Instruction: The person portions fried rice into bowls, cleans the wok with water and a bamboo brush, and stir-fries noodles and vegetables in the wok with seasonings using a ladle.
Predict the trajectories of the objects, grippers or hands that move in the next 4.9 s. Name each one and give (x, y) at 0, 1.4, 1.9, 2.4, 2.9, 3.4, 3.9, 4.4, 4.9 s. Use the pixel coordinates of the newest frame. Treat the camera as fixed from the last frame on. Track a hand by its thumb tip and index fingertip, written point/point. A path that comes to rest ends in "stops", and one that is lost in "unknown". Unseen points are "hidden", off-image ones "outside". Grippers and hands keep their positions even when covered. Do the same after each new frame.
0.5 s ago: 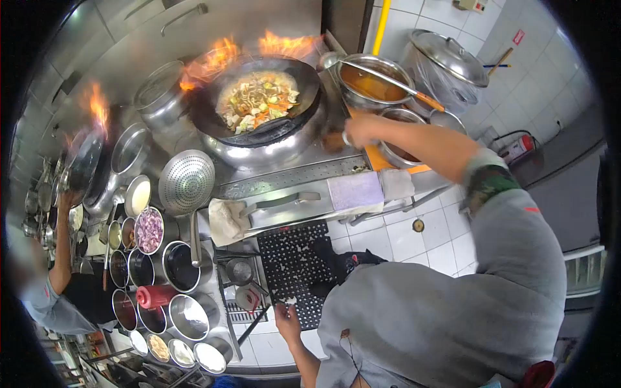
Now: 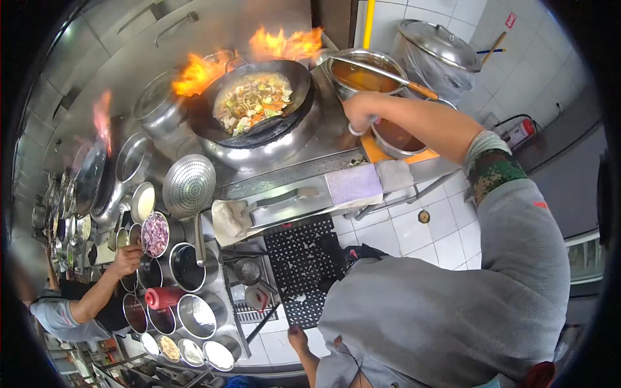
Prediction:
bamboo wok brush: (357, 128) (355, 160) (362, 172) hidden hidden hidden hidden hidden hidden
left hand: (299, 324)/(294, 325) (316, 343)/(317, 342) (315, 334)/(316, 337) outside unknown
right hand: (361, 126)/(363, 122) (378, 157)/(382, 153) (318, 238)/(298, 228) (337, 264)/(339, 260) (335, 323)/(339, 312) (323, 350)/(321, 342) (309, 370)/(317, 356) (327, 380)/(327, 375) outside

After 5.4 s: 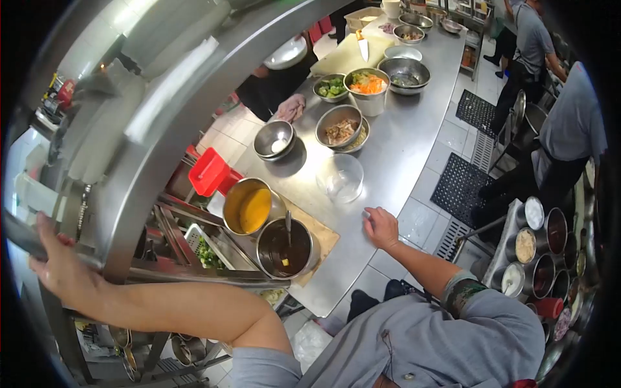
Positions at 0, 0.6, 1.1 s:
clear plastic container: (341, 178) (337, 178) (348, 191)
right hand: (367, 222)/(367, 210) (344, 202)/(346, 191) (368, 227)/(368, 208)

